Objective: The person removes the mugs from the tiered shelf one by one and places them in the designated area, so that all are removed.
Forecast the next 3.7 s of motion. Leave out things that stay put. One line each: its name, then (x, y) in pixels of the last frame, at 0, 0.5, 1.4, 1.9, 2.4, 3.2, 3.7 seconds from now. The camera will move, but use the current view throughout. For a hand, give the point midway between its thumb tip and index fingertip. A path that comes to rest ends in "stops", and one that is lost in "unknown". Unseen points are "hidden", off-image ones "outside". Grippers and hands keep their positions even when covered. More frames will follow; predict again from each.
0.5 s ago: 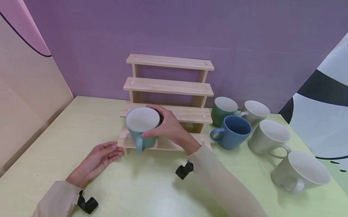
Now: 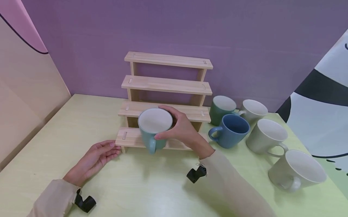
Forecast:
light teal mug with white interior: (155, 129) (177, 131) (220, 141) (236, 147) (243, 153) (249, 157) (249, 158)
right hand: (165, 121) (185, 123) (229, 133) (245, 139) (251, 145) (257, 151) (257, 151)

